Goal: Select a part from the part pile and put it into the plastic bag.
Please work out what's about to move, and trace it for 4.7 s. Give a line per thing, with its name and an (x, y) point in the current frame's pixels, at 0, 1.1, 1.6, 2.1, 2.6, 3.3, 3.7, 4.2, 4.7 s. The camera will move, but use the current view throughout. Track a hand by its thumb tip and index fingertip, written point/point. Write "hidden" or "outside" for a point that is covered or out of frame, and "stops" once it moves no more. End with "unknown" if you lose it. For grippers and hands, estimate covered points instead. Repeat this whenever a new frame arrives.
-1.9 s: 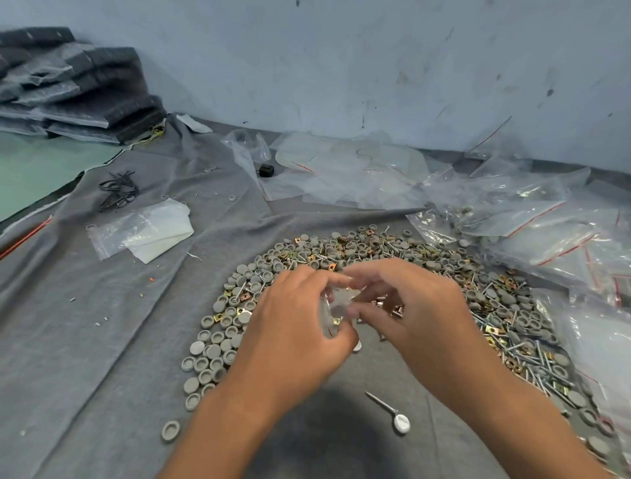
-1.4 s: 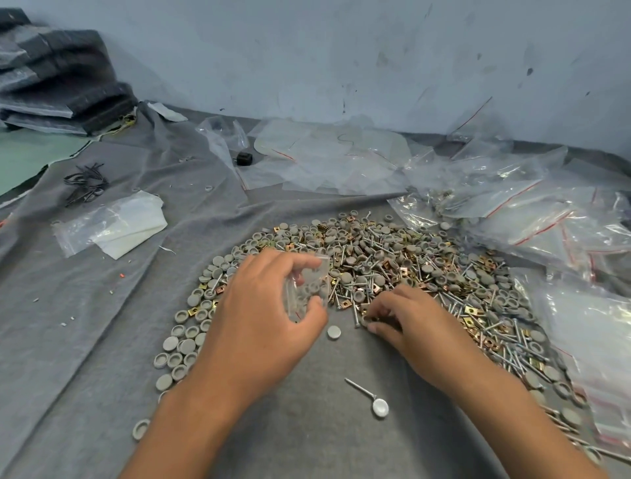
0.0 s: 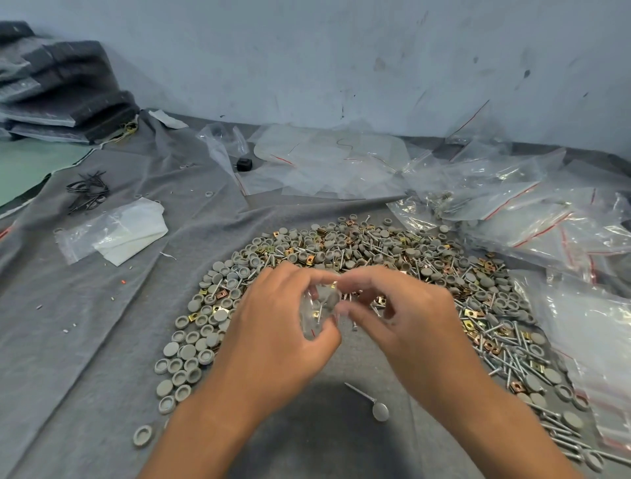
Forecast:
clear zip bag with red seal: (317, 309) (304, 290) (318, 300) (321, 304) (331, 315) (327, 309) (328, 309) (330, 315) (324, 306)
small copper clip: hidden (364, 312) (365, 311) (365, 318) (344, 306) hidden hidden hidden hidden
small copper clip: hidden hidden hidden hidden hidden (396, 307) (390, 306) (355, 291) hidden
left hand: (338, 316)/(343, 279) (318, 296)/(324, 258) (327, 310)/(336, 271) (332, 314)/(340, 275) (350, 326)/(353, 286) (345, 321)/(351, 280) (347, 322)/(351, 281) (348, 326)/(354, 283) (343, 316)/(346, 276)
right hand: (340, 306)/(336, 283) (366, 309)/(351, 292) (364, 310)/(358, 304) (367, 318)/(362, 318) (353, 292)/(357, 277) (389, 310)/(390, 297) (393, 307)/(387, 306) (354, 300)/(360, 279) (377, 307)/(380, 298)

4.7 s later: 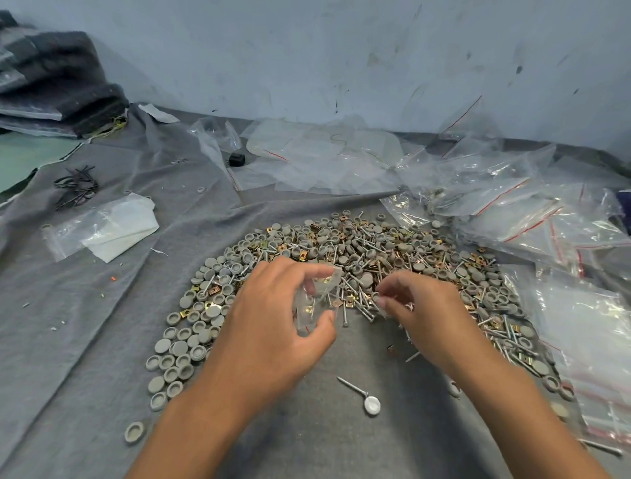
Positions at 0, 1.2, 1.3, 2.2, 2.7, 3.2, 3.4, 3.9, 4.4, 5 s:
clear zip bag with red seal: (315, 301) (296, 286) (278, 268) (277, 269) (279, 271) (283, 274) (284, 275) (300, 289) (313, 299) (345, 310)
silver screw: (380, 304) (349, 284) hidden hidden hidden hidden hidden hidden hidden hidden
silver screw: hidden hidden hidden hidden hidden (314, 309) (315, 310) (349, 285) (322, 291) hidden
left hand: (335, 311)/(338, 271) (316, 299)/(319, 256) (293, 281)/(296, 239) (293, 282)/(296, 241) (294, 280)/(297, 241) (297, 283)/(301, 244) (299, 286)/(303, 246) (318, 301)/(323, 260) (332, 309)/(336, 268) (350, 303)/(337, 263)
right hand: (370, 302)/(372, 293) (353, 285)/(359, 282) (348, 301)/(342, 293) (348, 298)/(340, 296) (329, 290)/(331, 287) (313, 304)/(314, 298) (313, 308)/(317, 308) (349, 280)/(356, 283) (326, 293)/(334, 270) (357, 263)/(355, 266)

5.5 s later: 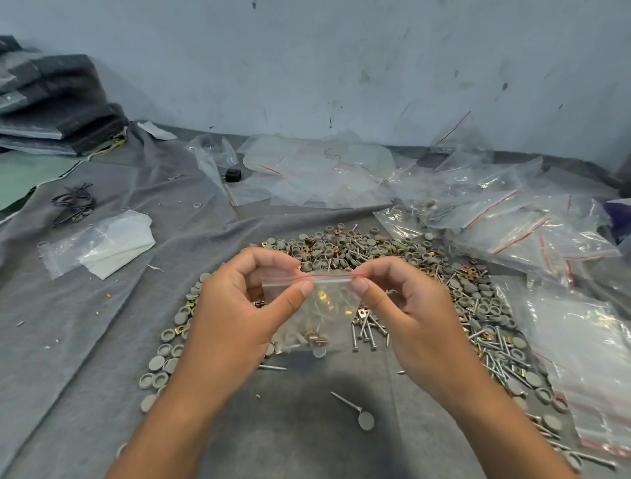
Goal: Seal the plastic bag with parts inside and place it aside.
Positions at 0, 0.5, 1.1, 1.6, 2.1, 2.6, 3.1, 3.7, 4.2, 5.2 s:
clear zip bag with red seal: (311, 314) (321, 330) (340, 320) (332, 336) (343, 332) (341, 335) (330, 324) (332, 333) stops
left hand: (312, 284)/(297, 264) (330, 298)/(312, 269) (316, 294)/(297, 262) (327, 307)/(295, 283) (314, 300)/(286, 299) (333, 307)/(312, 280) (314, 299)/(299, 281) (335, 306)/(315, 263) (337, 313)/(319, 268) (333, 307)/(296, 279)
right hand: (354, 282)/(350, 284) (341, 293)/(339, 290) (363, 282)/(358, 288) (344, 297)/(356, 282) (343, 300)/(364, 267) (339, 307)/(361, 278) (374, 296)/(387, 258) (366, 304)/(379, 264) (343, 311)/(360, 270) (354, 308)/(382, 267)

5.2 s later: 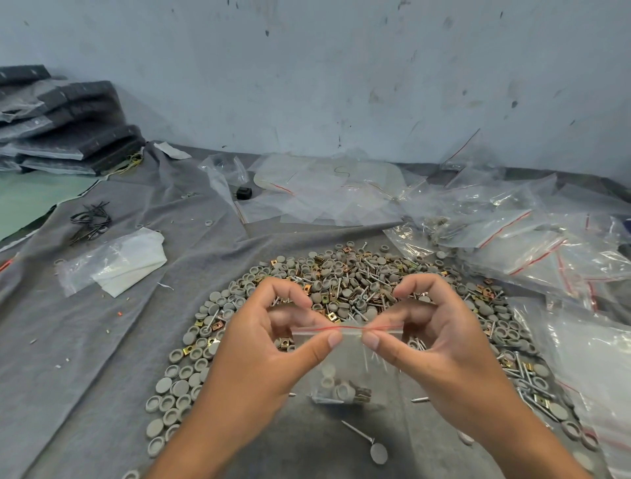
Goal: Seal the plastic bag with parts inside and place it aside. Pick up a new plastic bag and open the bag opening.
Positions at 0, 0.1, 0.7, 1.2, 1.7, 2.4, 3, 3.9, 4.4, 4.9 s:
clear zip bag with red seal: (345, 367) (346, 368) (357, 365) (357, 374) (356, 377) (353, 366) (441, 191) (460, 198) stops
clear zip bag with red seal: hidden hidden hidden hidden hidden hidden outside outside (524, 336) (328, 320)
left hand: (345, 334)/(306, 304) (344, 335)/(296, 314) (332, 338)/(301, 310) (350, 338)/(319, 323) (346, 344)/(315, 326) (329, 334)/(267, 315) (291, 290)/(278, 272) (309, 302)/(302, 279) (345, 323)/(342, 302) (295, 297)/(302, 297)
right hand: (366, 336)/(394, 292) (370, 337)/(400, 297) (381, 331)/(402, 298) (359, 343)/(375, 295) (350, 351)/(367, 308) (389, 339)/(419, 299) (484, 161)/(494, 153) (583, 399)/(588, 372) (525, 282)/(490, 274) (420, 298)/(364, 313)

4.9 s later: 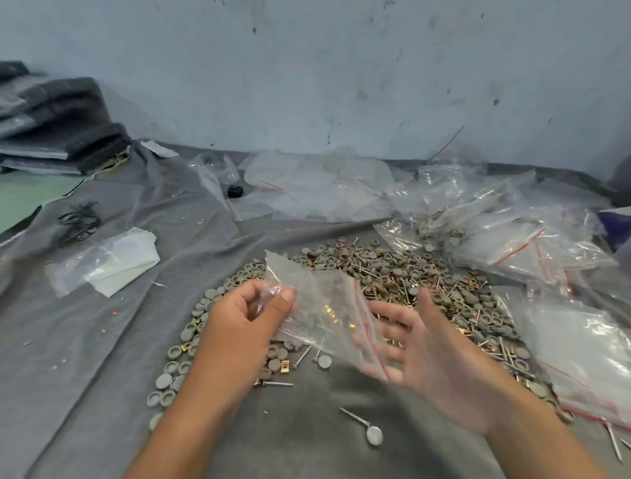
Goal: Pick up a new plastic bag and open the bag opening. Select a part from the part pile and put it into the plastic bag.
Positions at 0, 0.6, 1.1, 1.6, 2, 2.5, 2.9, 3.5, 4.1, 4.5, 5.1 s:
clear zip bag with red seal: (323, 311) (288, 341) (294, 343) (304, 306) (303, 310) (310, 319) stops
grey plastic cap: hidden hidden hidden hidden (363, 314) (336, 330) hidden hidden hidden hidden hidden
grey plastic cap: hidden hidden hidden hidden hidden hidden hidden hidden (363, 325) (350, 303) (315, 341)
left hand: (290, 291)/(296, 292) (362, 353)/(340, 347) (338, 355)/(338, 354) (277, 338)/(302, 334) (322, 336)/(322, 329) (351, 361)/(341, 318) (340, 351)/(332, 303) (335, 350)/(330, 298) (339, 350)/(333, 296) (339, 352)/(335, 301) (340, 352)/(334, 303)
right hand: (408, 289)/(356, 305) (331, 336)/(332, 344) (339, 339)/(332, 353) (353, 335)/(350, 337) (359, 317)/(363, 310) (337, 341)/(333, 322) (377, 312)/(375, 295) (350, 329)/(356, 312) (355, 325)/(362, 326) (350, 299)/(356, 300) (330, 330)/(325, 306)

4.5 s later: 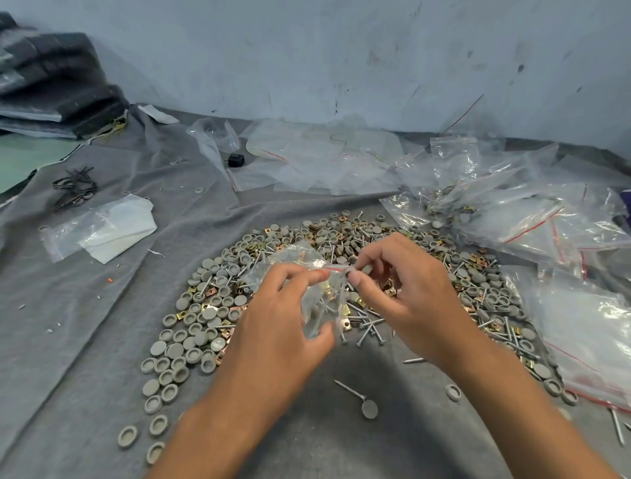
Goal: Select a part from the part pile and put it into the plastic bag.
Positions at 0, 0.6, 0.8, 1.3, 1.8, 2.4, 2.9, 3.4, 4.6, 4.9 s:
clear zip bag with red seal: (308, 284) (306, 284) (306, 284) (304, 281) (305, 282) (304, 283) (307, 285) (276, 254) (300, 284) (300, 285)
grey plastic cap: (351, 275) (313, 312) (310, 315) hidden hidden hidden hidden hidden hidden hidden
grey plastic cap: hidden hidden hidden hidden (355, 296) (359, 276) (319, 311) hidden hidden hidden
silver screw: hidden hidden hidden hidden hidden hidden hidden (366, 334) (374, 313) (373, 290)
left hand: (338, 325)/(336, 272) (339, 324)/(335, 275) (336, 320)/(331, 269) (333, 318)/(327, 262) (334, 319)/(329, 264) (335, 322)/(330, 266) (332, 317)/(332, 268) (291, 273)/(280, 230) (329, 313)/(325, 258) (332, 316)/(328, 261)
right hand: (352, 271)/(358, 272) (329, 302)/(325, 277) (360, 263)/(361, 255) (349, 293)/(351, 267) (350, 295)/(355, 290) (348, 285)/(351, 272) (321, 303)/(324, 281) (360, 332)/(356, 315) (376, 315)/(371, 306) (375, 292)/(372, 293)

